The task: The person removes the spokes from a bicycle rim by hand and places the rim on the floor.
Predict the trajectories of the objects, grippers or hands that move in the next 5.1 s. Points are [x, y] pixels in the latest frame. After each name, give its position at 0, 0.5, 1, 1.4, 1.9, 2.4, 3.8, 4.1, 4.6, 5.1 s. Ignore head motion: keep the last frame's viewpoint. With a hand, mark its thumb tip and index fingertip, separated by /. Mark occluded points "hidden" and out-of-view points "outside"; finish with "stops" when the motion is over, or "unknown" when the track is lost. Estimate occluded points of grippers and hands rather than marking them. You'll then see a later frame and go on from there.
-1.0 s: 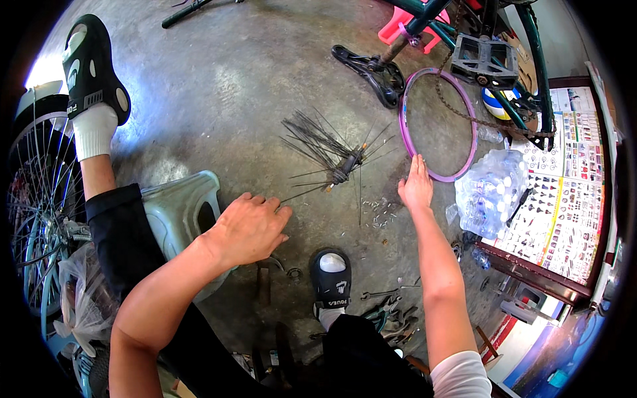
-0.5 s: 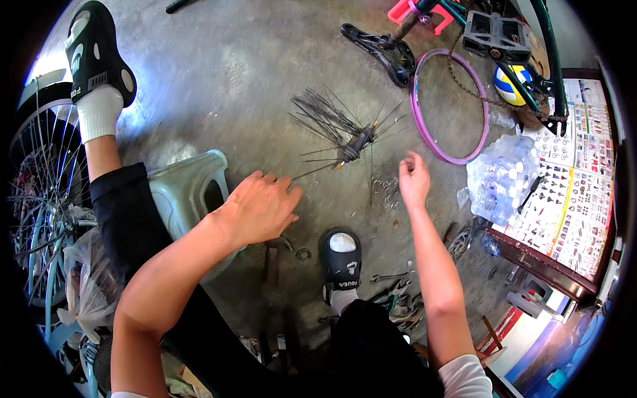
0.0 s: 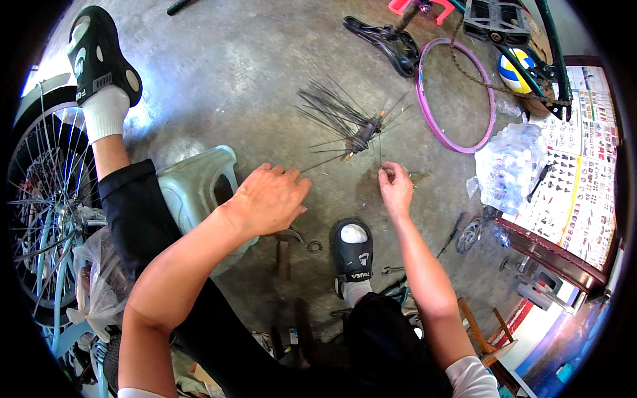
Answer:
left hand: [298, 209]/[297, 188] [287, 189]/[288, 163] [286, 189]/[286, 163] [288, 191]/[289, 166] [288, 195]/[292, 170] [290, 197]/[294, 172] stops
right hand: [381, 172]/[385, 165] [376, 192]/[379, 187] [365, 207]/[369, 203] [363, 204]/[366, 199] [330, 177]/[334, 173] [387, 192]/[391, 190] [408, 192]/[411, 186] [392, 219]/[397, 216] [393, 193]/[397, 192] [389, 182]/[387, 174]

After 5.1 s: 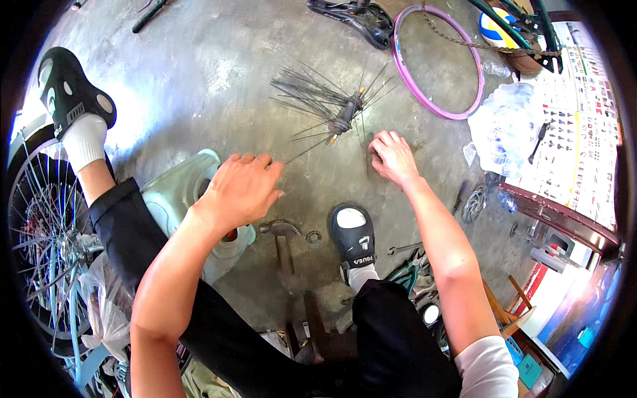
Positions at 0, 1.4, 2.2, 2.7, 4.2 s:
left hand: [274, 194]/[275, 168] [273, 194]/[273, 168] [274, 193]/[276, 168] [269, 190]/[272, 165] [278, 200]/[270, 183]
right hand: [380, 160]/[376, 151] [393, 168]/[405, 160] [398, 194]/[408, 191] [416, 202]/[423, 203] [415, 207]/[420, 202]

